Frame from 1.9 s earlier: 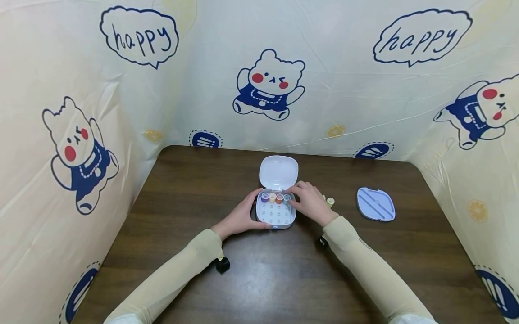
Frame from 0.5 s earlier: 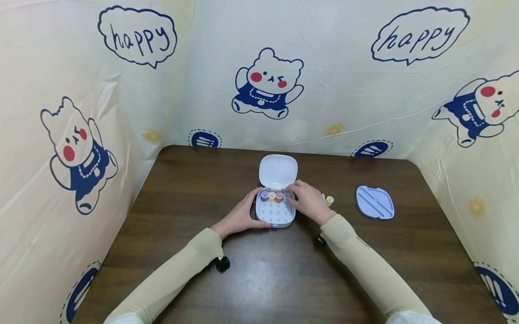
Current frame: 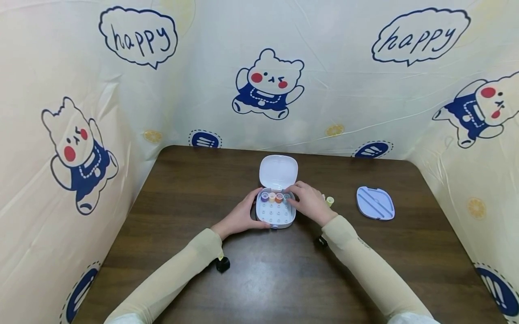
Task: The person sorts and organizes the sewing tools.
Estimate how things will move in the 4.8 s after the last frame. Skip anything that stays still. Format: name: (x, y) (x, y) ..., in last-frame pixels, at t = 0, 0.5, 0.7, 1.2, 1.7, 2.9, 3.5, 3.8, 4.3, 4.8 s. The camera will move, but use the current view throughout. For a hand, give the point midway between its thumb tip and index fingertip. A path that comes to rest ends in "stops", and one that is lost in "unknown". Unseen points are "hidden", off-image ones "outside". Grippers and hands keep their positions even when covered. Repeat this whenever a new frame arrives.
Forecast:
right hand: (279, 198) (289, 196) (294, 197) (306, 199) (319, 200) (323, 200) (323, 200) (323, 200) (323, 199) (314, 199)

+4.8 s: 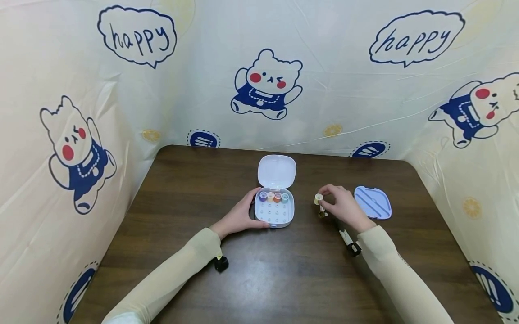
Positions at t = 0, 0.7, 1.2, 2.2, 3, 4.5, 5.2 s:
yellow thread spool: (319, 199) (304, 199) (297, 199) (281, 199) (271, 201) (264, 202) (263, 203)
right hand: (312, 198) (298, 198) (290, 200) (273, 200) (263, 202) stops

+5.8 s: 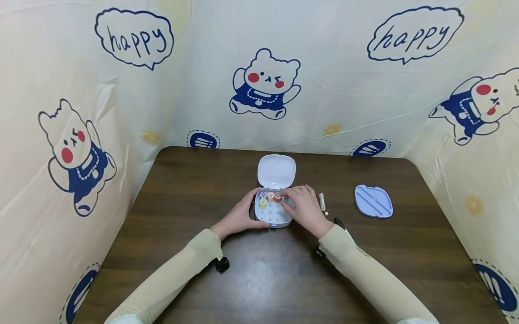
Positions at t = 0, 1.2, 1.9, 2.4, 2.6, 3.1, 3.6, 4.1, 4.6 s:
right hand: (274, 200) (312, 197) (342, 198) (357, 199) (364, 199) (370, 202) (370, 204) stops

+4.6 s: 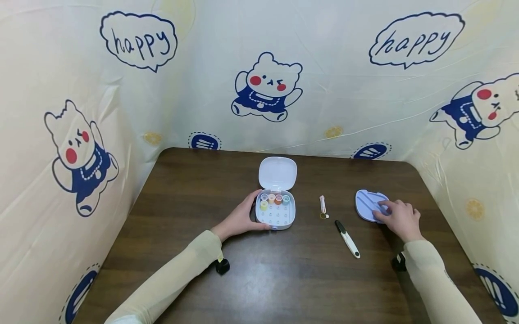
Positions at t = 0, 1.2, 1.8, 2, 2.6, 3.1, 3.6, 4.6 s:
lavender plastic insert tray: (372, 205) (360, 201) (344, 199) (338, 199) (321, 201) (309, 203) (296, 203) (278, 207)
right hand: (370, 209) (357, 205) (342, 204) (336, 203) (319, 205) (307, 206) (294, 206) (276, 209)

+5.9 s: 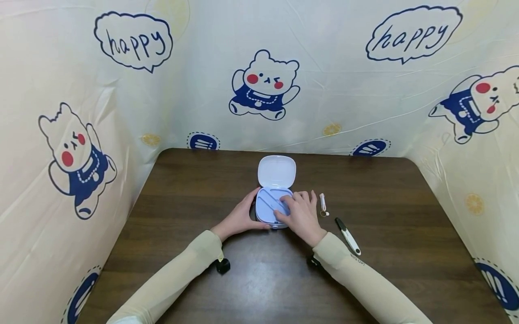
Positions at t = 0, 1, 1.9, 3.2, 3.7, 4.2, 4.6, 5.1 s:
right hand: (271, 207) (271, 208) (277, 206) (318, 207) (317, 206) (318, 204) (319, 204) (315, 202)

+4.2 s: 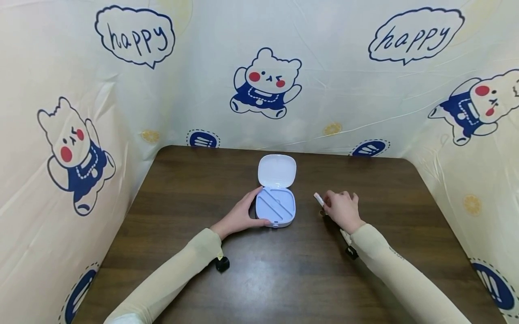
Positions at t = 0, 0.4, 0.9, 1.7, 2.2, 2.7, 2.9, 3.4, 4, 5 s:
small pink-white needle tube: (319, 200) (320, 201) (316, 196) (297, 196) (286, 196) stops
right hand: (317, 204) (319, 204) (315, 201) (295, 200) (284, 200) (281, 200) (280, 201) (279, 200) (279, 201) (304, 200)

